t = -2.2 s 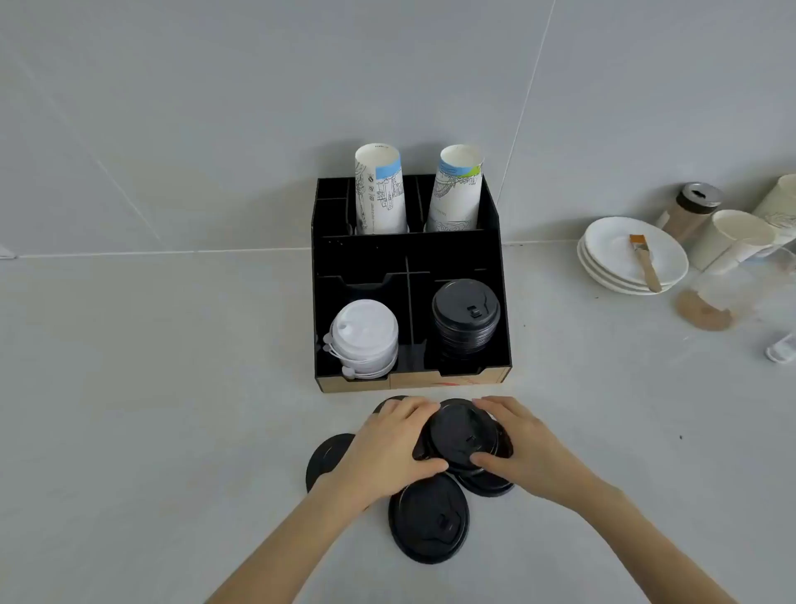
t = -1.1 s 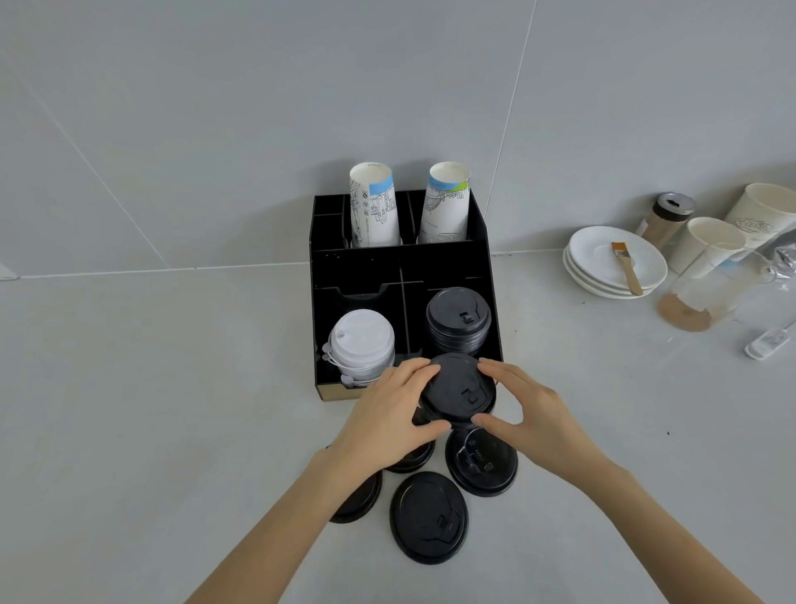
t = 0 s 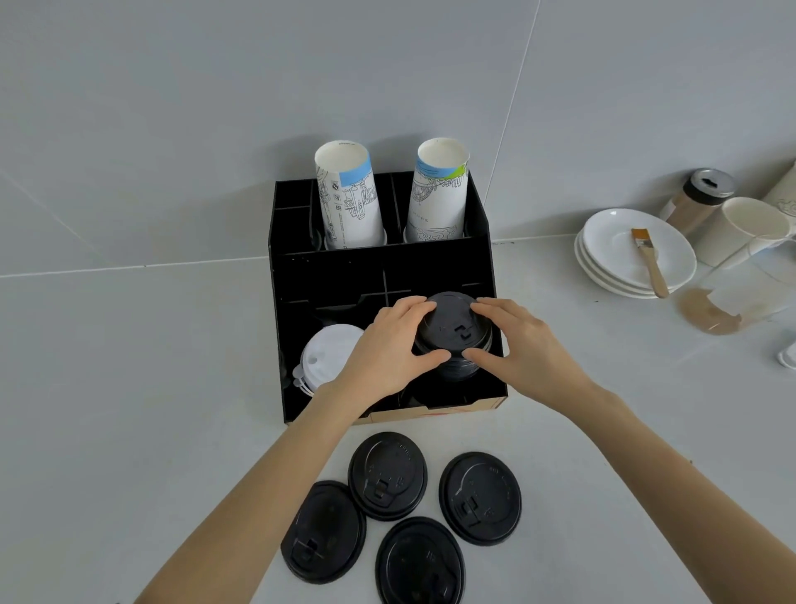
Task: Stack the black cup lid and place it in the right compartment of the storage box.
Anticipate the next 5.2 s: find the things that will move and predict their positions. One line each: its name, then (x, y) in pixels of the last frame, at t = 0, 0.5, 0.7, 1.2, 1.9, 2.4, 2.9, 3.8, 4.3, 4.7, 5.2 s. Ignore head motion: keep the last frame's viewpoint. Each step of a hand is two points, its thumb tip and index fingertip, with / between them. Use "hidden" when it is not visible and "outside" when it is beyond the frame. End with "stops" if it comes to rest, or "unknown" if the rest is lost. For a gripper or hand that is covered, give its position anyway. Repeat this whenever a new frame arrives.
black cup lid: (480, 497) (480, 497) (480, 497) (480, 497) (478, 490) (474, 488) (471, 487) (466, 391) (463, 326) (458, 325) (456, 328)
left hand: (448, 349)/(434, 295) (452, 353)/(440, 299) (452, 353)/(441, 299) (442, 365)/(437, 316) (457, 510)/(464, 448) (455, 507)/(462, 448) (457, 517)/(461, 440) (461, 425)/(440, 356) (469, 351)/(437, 303) (465, 349)/(434, 308) (455, 357)/(430, 308)
right hand: (464, 348)/(470, 299) (468, 355)/(479, 310) (468, 357)/(481, 313) (492, 370)/(499, 319) (479, 532)/(505, 463) (487, 531)/(500, 465) (498, 525)/(492, 458) (488, 427)/(486, 368) (489, 350)/(482, 304) (485, 347)/(477, 311) (483, 353)/(478, 310)

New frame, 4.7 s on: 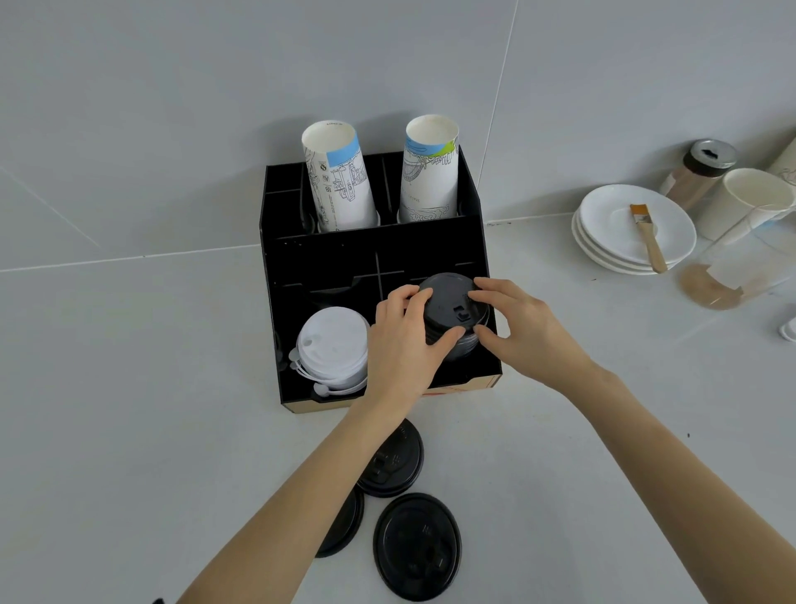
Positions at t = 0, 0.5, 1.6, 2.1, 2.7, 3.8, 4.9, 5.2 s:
black cup lid: (393, 458) (393, 458) (379, 460) (386, 458) (402, 432) (449, 300) stops
left hand: (458, 327)/(426, 287) (447, 334)/(422, 287) (373, 486)/(365, 410) (378, 479)/(372, 410) (404, 455)/(379, 392) (456, 320)/(417, 282) (427, 428)/(413, 375) (420, 513)/(410, 444)
right hand: (478, 324)/(470, 289) (476, 330)/(469, 287) (390, 488)/(399, 419) (400, 479)/(402, 416) (427, 452)/(428, 402) (477, 317)/(467, 282) (466, 413)/(462, 362) (451, 502)/(444, 439)

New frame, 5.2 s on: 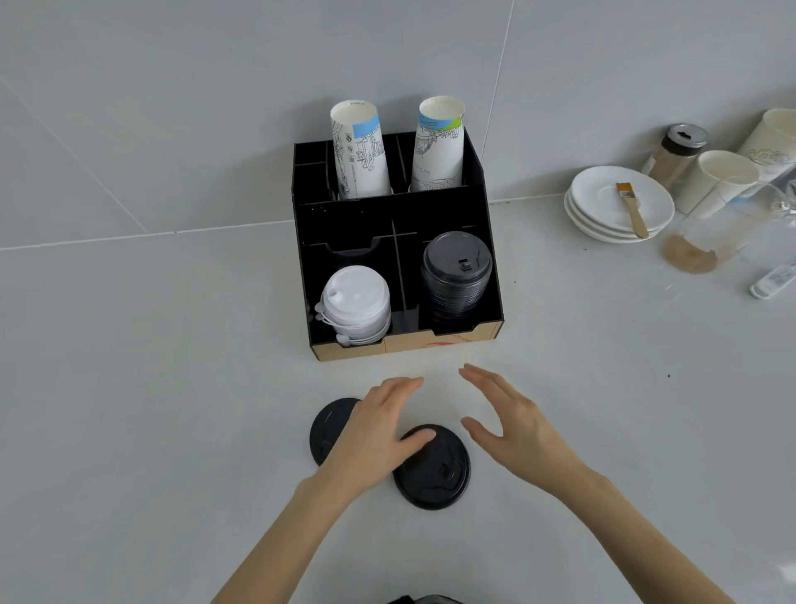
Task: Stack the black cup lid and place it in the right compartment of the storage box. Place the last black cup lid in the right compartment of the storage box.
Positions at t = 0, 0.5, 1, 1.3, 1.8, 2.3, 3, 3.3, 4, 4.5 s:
black cup lid: (433, 467) (433, 466) (431, 458) (442, 410) (463, 335) (462, 257) stops
left hand: (435, 428)/(425, 373) (433, 489)/(422, 420) (434, 480)/(425, 410) (439, 432)/(421, 367) (455, 354)/(439, 305) (456, 274)/(439, 235) (450, 269)/(434, 237) (451, 271)/(434, 236) (383, 327)/(371, 294) (330, 428)/(309, 384)
right hand: (462, 418)/(455, 366) (456, 475)/(438, 417) (451, 471)/(443, 412) (463, 437)/(464, 377) (484, 357)/(490, 301) (485, 276)/(488, 232) (476, 270)/(478, 232) (474, 274)/(479, 237) (436, 309)/(435, 264) (368, 435)/(372, 383)

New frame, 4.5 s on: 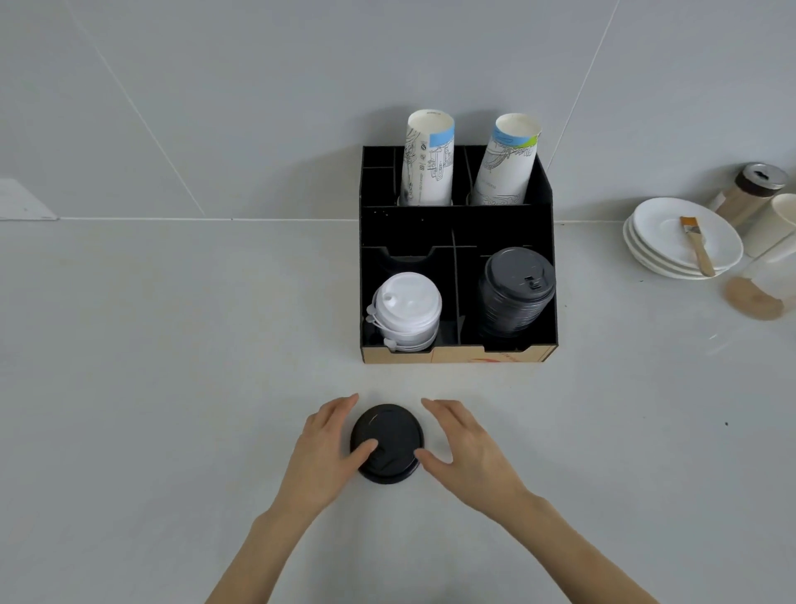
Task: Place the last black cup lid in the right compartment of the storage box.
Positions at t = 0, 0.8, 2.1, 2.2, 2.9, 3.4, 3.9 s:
black cup lid: (387, 443) (402, 440) (529, 318) (537, 303) (531, 265) stops
left hand: (374, 432)/(356, 385) (397, 463)/(377, 396) (527, 343)/(497, 286) (535, 329)/(501, 274) (536, 293)/(493, 254) (533, 299)/(494, 255) (527, 296)/(495, 251)
right hand: (414, 444)/(420, 392) (420, 455)/(417, 400) (542, 341)/(545, 290) (550, 326)/(553, 275) (543, 290)/(534, 251) (540, 296)/(530, 260) (542, 292)/(535, 258)

